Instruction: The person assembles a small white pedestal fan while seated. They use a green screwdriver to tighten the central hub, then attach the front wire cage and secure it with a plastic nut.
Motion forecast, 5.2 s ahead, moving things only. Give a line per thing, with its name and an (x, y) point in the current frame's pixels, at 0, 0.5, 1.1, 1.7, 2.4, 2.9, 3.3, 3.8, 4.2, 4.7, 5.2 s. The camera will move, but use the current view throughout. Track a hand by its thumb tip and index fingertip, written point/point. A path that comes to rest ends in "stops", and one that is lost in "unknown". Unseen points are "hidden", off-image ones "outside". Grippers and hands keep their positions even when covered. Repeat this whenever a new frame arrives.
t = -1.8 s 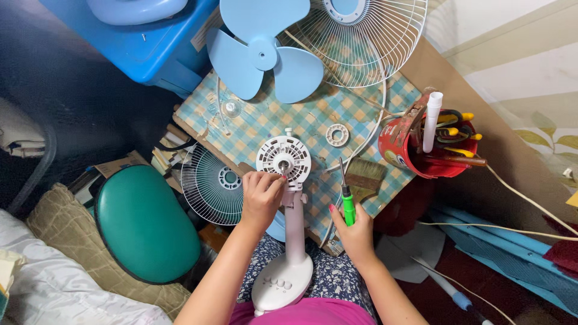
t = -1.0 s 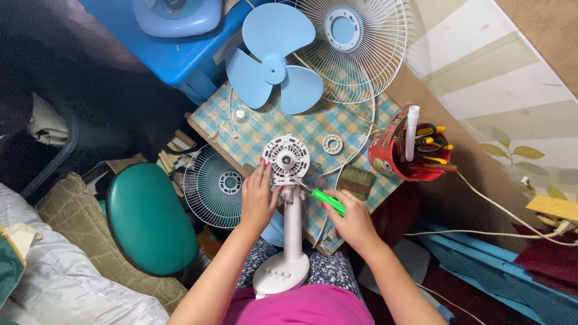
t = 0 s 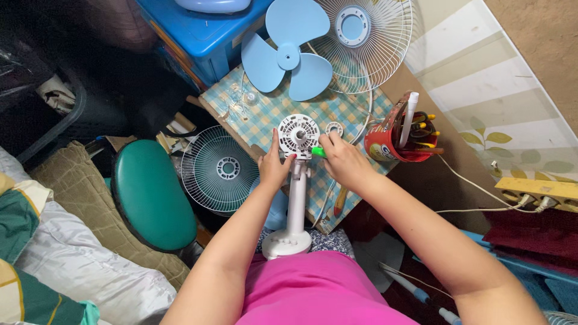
green-handled screwdriver: (318, 151) (307, 144) (308, 143) (307, 141) (304, 145) (307, 150) (308, 148) (299, 149) (309, 148) stops
right hand: (326, 159)/(323, 144) (309, 145)/(318, 135) (310, 142)/(328, 139) (307, 145)/(320, 138) (319, 145)/(320, 143) (318, 157)/(316, 145) (311, 144)/(322, 145) (312, 154)/(309, 149) (308, 146)/(325, 141) (317, 151)/(318, 145) (322, 151)/(317, 143)

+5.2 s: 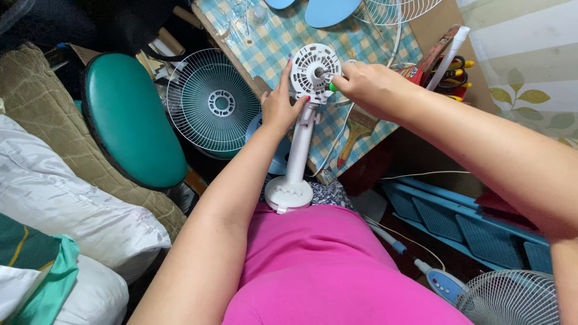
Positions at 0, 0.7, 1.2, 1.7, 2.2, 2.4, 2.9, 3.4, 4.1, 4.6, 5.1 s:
green-handled screwdriver: (332, 87) (332, 87) (338, 87) (334, 89) (333, 85) (334, 92) (345, 94) (341, 90) (341, 92) (350, 105) (358, 146)
white fan body with motor and base: (303, 135) (302, 133) (300, 132) (303, 134) (306, 135) (305, 137) (309, 141) (313, 141) (312, 136) (307, 130) (311, 126)
left hand: (309, 99)/(288, 61) (309, 100)/(289, 60) (308, 100)/(289, 61) (309, 101)/(290, 62) (310, 101)/(291, 63) (310, 102)/(291, 63) (312, 104)/(293, 66) (314, 102)/(296, 64) (313, 103)/(294, 65) (308, 102)/(290, 66) outside
right hand: (353, 92)/(348, 81) (337, 91)/(348, 83) (342, 94)/(355, 91) (352, 95)/(348, 88) (341, 97)/(341, 94) (337, 96)/(343, 94) (349, 102)/(355, 85) (347, 96)/(352, 93) (360, 102)/(352, 93) (358, 102)/(357, 120) (368, 148)/(354, 160)

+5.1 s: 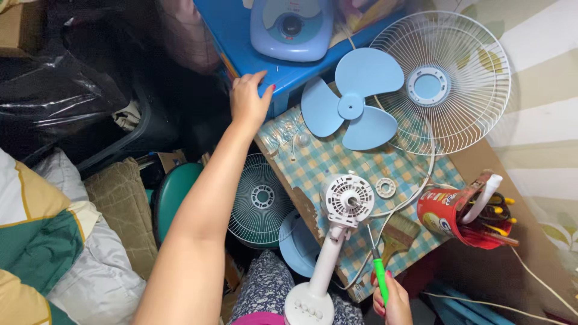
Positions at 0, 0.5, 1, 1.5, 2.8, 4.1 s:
green-handled screwdriver: (379, 269) (382, 273) (384, 271) (375, 275) (373, 277) (365, 278)
left hand: (271, 88)/(263, 74) (272, 78)/(268, 78) (326, 190)/(326, 184) (334, 206)/(334, 200) stops
right hand: (390, 274)/(376, 285) (390, 277)/(379, 287) (391, 275)/(381, 286) (383, 280)/(371, 288) (379, 281)/(370, 291) (373, 284)/(367, 296)

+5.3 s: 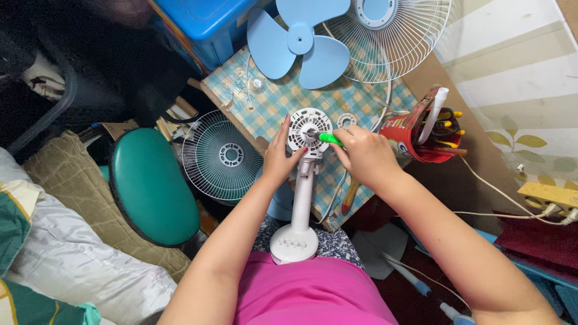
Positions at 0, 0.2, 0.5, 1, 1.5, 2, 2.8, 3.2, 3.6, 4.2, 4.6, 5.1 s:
green-handled screwdriver: (327, 138) (321, 139) (317, 137) (315, 135) (311, 126) (307, 129) (310, 129) (313, 133) (309, 129) stops
right hand: (332, 147)/(337, 138) (327, 148)/(331, 139) (323, 144)/(330, 139) (322, 143)/(329, 138) (320, 127)/(321, 117) (315, 131)/(315, 117) (324, 131)/(319, 126) (328, 140)/(323, 127) (321, 128)/(318, 124) (319, 132)/(310, 120) (323, 128)/(320, 125) (316, 130)/(315, 121)

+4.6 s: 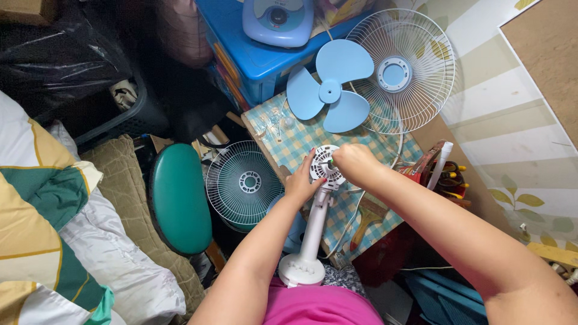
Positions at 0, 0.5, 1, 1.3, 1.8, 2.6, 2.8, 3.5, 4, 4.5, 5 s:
right hand: (344, 163)/(342, 161) (339, 163)/(339, 155) (338, 163)/(336, 148) (336, 165)/(345, 159) (339, 165)/(332, 156) (344, 162)/(341, 157) (342, 162)/(345, 156) (347, 160)/(337, 149) (334, 159)/(347, 160) (338, 167)/(336, 163) (333, 168)/(331, 158)

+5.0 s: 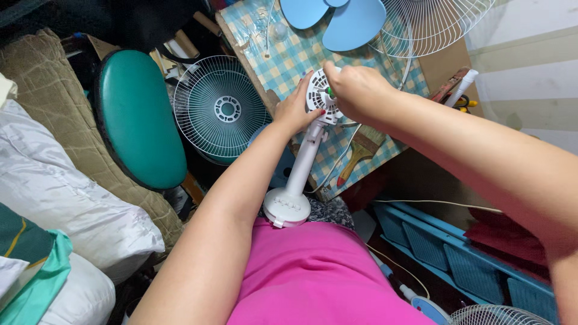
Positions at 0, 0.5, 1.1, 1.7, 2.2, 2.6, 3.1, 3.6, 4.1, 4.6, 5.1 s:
green-handled screwdriver: (330, 92) (340, 89) (337, 92) (347, 104) (385, 180) (466, 138) (448, 123) hidden hidden hidden hidden
white fan body with motor and base: (306, 152) (304, 150) (305, 147) (308, 149) (312, 155) (309, 154) (314, 150) (290, 156) stops
white wire fan cage with open hub: (228, 108) (228, 108) (228, 108) (228, 108) (228, 108) (228, 108) (228, 108) (228, 108) (228, 108) (216, 111) (217, 103)
left hand: (323, 115)/(310, 71) (323, 115)/(311, 70) (322, 115)/(310, 71) (321, 117)/(311, 73) (307, 140)/(288, 111) (292, 187)/(283, 164) (282, 190)/(271, 174) (239, 168)/(231, 166) (209, 150)/(202, 157) (210, 151)/(204, 163) (204, 149)/(199, 152)
right hand: (339, 94)/(337, 81) (343, 98)/(349, 89) (353, 105)/(346, 96) (344, 107)/(355, 109) (390, 182)/(383, 176) (451, 141)/(465, 132) (430, 121)/(435, 116) (368, 171)/(380, 158) (329, 190)/(334, 179) (328, 177)/(334, 167) (324, 175)/(329, 167)

